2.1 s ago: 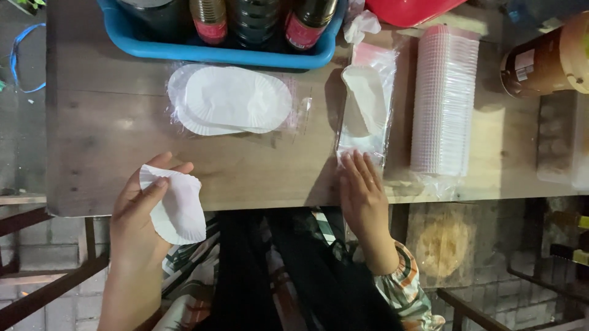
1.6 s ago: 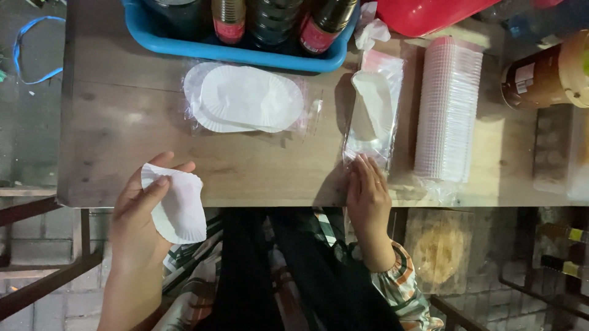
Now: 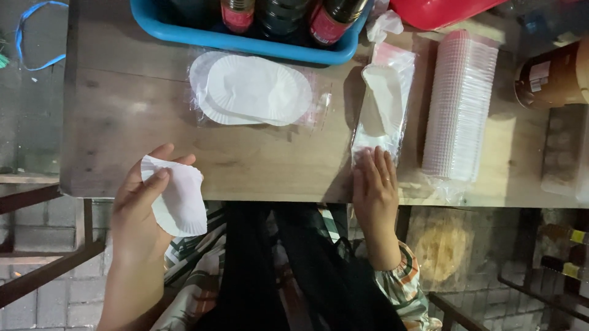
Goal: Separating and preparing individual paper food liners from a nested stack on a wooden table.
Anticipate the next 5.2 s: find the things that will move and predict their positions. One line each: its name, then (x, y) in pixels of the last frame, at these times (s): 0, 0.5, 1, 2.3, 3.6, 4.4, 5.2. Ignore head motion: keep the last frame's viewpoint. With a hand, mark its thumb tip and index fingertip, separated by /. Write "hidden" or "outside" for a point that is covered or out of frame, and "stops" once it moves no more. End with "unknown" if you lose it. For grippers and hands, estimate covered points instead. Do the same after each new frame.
white oval fluted paper liner: (177, 197) (175, 196) (172, 198) (289, 189) (295, 172) (288, 189) (287, 181)
left hand: (164, 171)/(172, 149) (164, 170)/(169, 148) (160, 172)/(164, 149) (348, 192)/(344, 189) (344, 182)/(344, 178) (345, 200)/(338, 199) (347, 187)/(341, 183)
right hand: (357, 169)/(365, 152) (364, 180)/(366, 170) (377, 184)/(378, 182) (381, 175)/(382, 176) (380, 176)/(380, 180) (359, 164)/(363, 165) (363, 165)/(365, 169)

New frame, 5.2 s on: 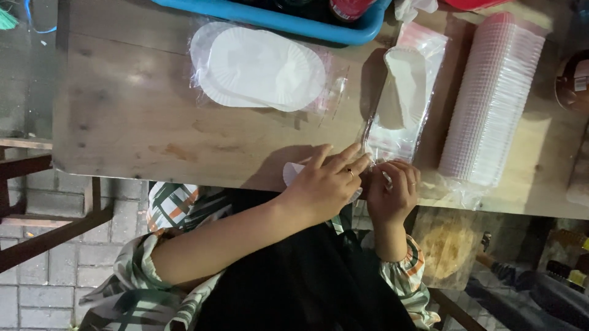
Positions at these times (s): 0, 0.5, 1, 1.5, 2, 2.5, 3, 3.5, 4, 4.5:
white oval fluted paper liner: (294, 174) (298, 168) (296, 169) (295, 169) (294, 171) (294, 170) (302, 167) (296, 162) (308, 156) (350, 146)
left hand: (358, 186)/(352, 181) (355, 177)/(356, 168) (357, 177)/(358, 165) (357, 176)/(356, 165) (354, 181)/(355, 167) (357, 185)/(355, 171) (362, 188)/(361, 178) (356, 183)/(357, 174) (364, 180)/(368, 175) (393, 174)/(398, 167)
right hand: (378, 163)/(379, 167) (378, 162)/(382, 167) (387, 161)/(388, 169) (394, 165)/(400, 160) (397, 159)/(412, 145) (400, 158)/(412, 146) (399, 177)/(412, 169) (370, 175)/(381, 168) (390, 164)/(387, 170) (387, 159)/(394, 159)

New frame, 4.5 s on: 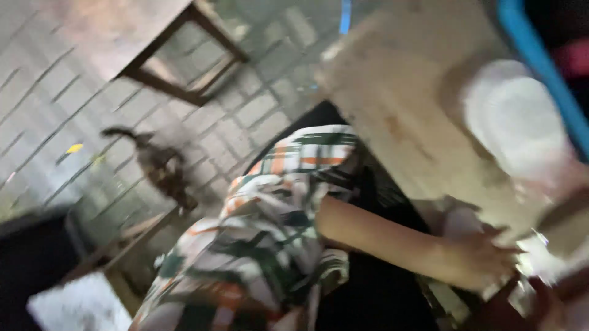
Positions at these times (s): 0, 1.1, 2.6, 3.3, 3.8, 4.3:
white oval fluted paper liner: (462, 223) (457, 274) (437, 235) (424, 249) (425, 248) (390, 209)
single clear plastic bag: hidden (517, 309) (488, 214) (462, 214) (456, 221) (416, 192)
left hand: (486, 278)/(493, 276) (461, 261)/(493, 277) (466, 219)/(432, 225) (442, 231)/(439, 227) (431, 231)/(405, 225) (392, 198)/(384, 191)
right hand: (509, 265)/(519, 270) outside (535, 296)/(549, 290) (458, 244)/(458, 244) (460, 253)/(475, 244) outside

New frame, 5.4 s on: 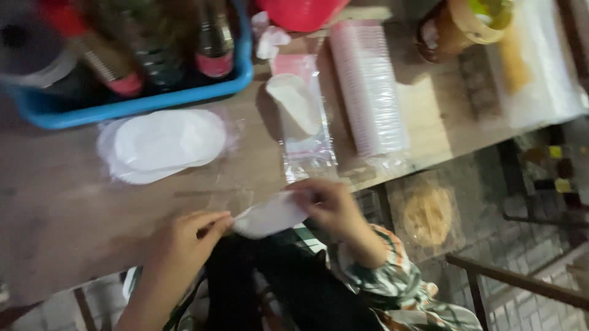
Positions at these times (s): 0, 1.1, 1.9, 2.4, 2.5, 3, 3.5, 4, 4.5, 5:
white oval fluted paper liner: (271, 215) (311, 191) (312, 192) (302, 177) (296, 173) (284, 166) (276, 162) (315, 175) (323, 175) (310, 168)
single clear plastic bag: (230, 200) (143, 137) (167, 150) stops
left hand: (228, 222)/(229, 217) (123, 140)/(131, 140) (152, 187)/(156, 186) (249, 267)/(244, 267) (249, 262)/(244, 260) (240, 252)/(241, 249) (214, 287)/(218, 287) (229, 311)/(229, 316) (254, 301)/(246, 306) (244, 276)/(251, 285)
right hand: (299, 198)/(289, 190) (333, 181)/(331, 170) (329, 181)/(329, 171) (319, 169)/(319, 160) (314, 166)/(312, 159) (319, 168)/(295, 161) (294, 153)/(300, 151) (339, 168)/(334, 162) (347, 170)/(350, 176) (349, 224)/(328, 169)

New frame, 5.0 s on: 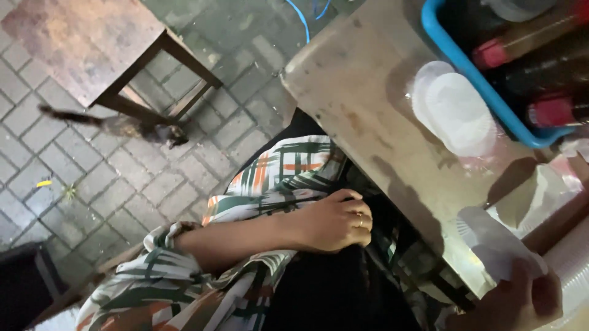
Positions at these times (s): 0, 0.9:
white oval fluted paper liner: (497, 244) (367, 222)
left hand: (364, 231)/(357, 240) (365, 192)/(371, 194)
right hand: (464, 306)/(510, 262) (399, 218)/(390, 213)

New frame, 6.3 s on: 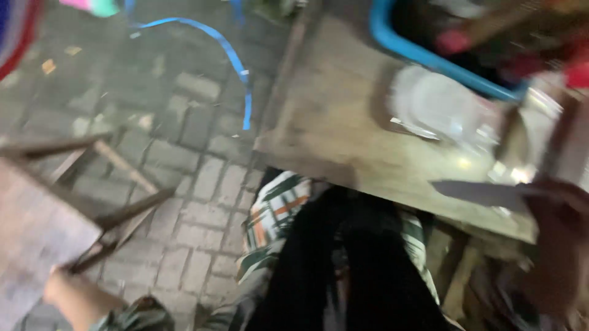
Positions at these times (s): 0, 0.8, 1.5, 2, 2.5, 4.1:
white oval fluted paper liner: (488, 194) (528, 183) outside outside outside outside
single clear plastic bag: (444, 112) (444, 112) (493, 115) (558, 94) (546, 98) (542, 92)
wooden stool: (55, 221) (108, 221) stops
left hand: (52, 323)/(57, 303) (404, 129)/(428, 107) outside/(575, 104) outside outside outside
right hand: (520, 231)/(522, 192) (552, 162)/(548, 151) outside outside outside outside

